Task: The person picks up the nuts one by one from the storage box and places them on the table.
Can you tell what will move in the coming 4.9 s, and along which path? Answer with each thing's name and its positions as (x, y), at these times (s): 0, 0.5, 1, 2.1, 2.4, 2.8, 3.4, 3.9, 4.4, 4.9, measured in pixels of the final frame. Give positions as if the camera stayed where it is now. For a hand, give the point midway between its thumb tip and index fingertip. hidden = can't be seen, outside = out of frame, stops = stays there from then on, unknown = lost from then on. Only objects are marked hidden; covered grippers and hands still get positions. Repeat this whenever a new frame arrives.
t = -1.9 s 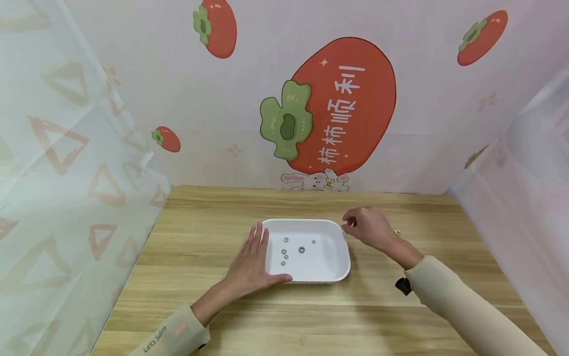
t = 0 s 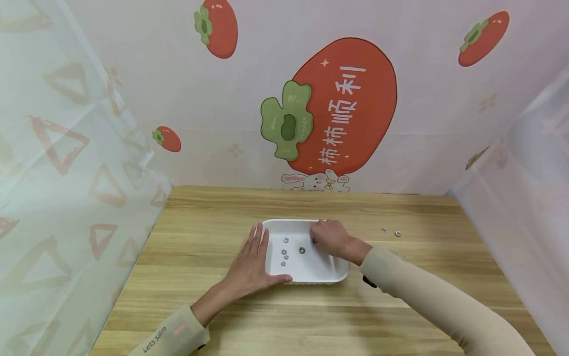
small silver nut: (314, 242) (314, 242) (314, 244) (318, 239) (321, 237) (328, 234) (340, 231) (354, 231) (369, 230) (387, 229)
right hand: (312, 242) (312, 243) (314, 244) (313, 243) (318, 241) (325, 237) (336, 235) (351, 235) (366, 233) (384, 232)

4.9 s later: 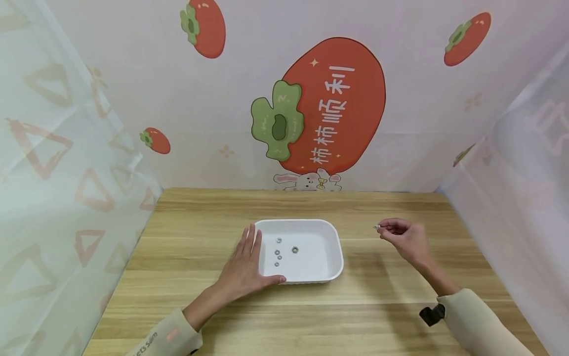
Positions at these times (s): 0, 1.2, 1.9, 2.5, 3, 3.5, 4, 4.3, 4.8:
small silver nut: (379, 226) (413, 224) (408, 228) (399, 232) (400, 232) (400, 232) hidden hidden hidden
right hand: (376, 230) (412, 225) (405, 231) (399, 236) (399, 234) (399, 234) (393, 227) (379, 219) (350, 217)

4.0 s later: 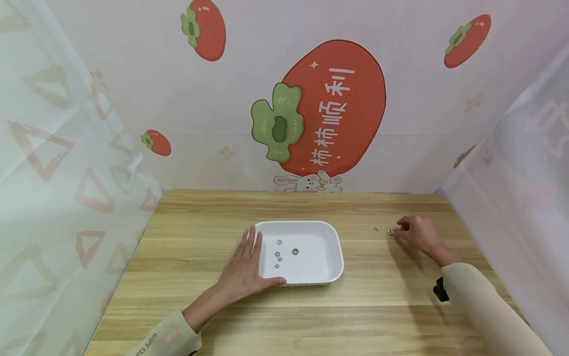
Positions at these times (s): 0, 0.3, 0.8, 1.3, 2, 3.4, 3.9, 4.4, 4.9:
right hand: (394, 229) (379, 221) (350, 219) (322, 227) (299, 243) (292, 255) (293, 256) (293, 256) (295, 248)

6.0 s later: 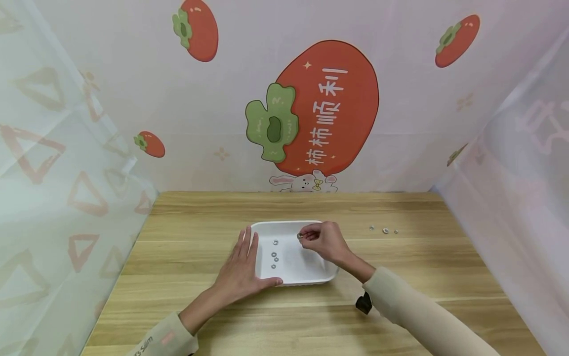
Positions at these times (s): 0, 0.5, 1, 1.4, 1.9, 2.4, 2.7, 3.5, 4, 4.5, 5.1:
large dark metal nut: (300, 236) (306, 233) (320, 231) (334, 230) (353, 226) (374, 225) (384, 224) (405, 219) (411, 222) (413, 224) (412, 231)
right hand: (296, 241) (302, 238) (317, 235) (330, 233) (350, 230) (370, 227) (382, 227) (403, 223) (410, 224) (411, 228) (411, 234)

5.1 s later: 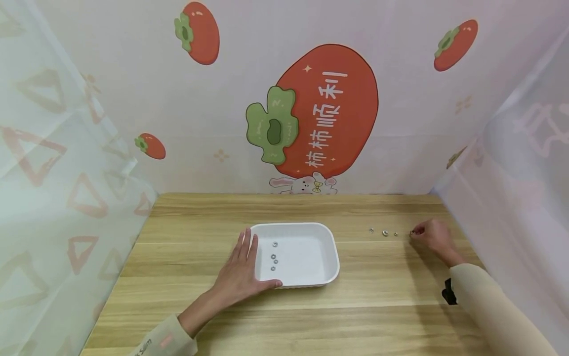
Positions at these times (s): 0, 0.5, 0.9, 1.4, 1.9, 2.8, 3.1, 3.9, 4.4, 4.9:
right hand: (411, 236) (410, 238) (409, 238) (409, 239) (411, 238) (369, 223) (354, 222) (313, 235) (293, 246) (282, 254)

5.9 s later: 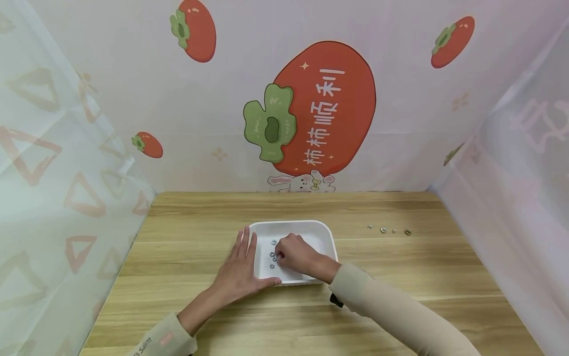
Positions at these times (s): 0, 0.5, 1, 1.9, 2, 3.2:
medium silver nut: (275, 259) (275, 259) (275, 259) (276, 253) (277, 251) (288, 242)
right hand: (275, 262) (272, 262) (270, 262) (275, 260) (276, 258) (284, 244)

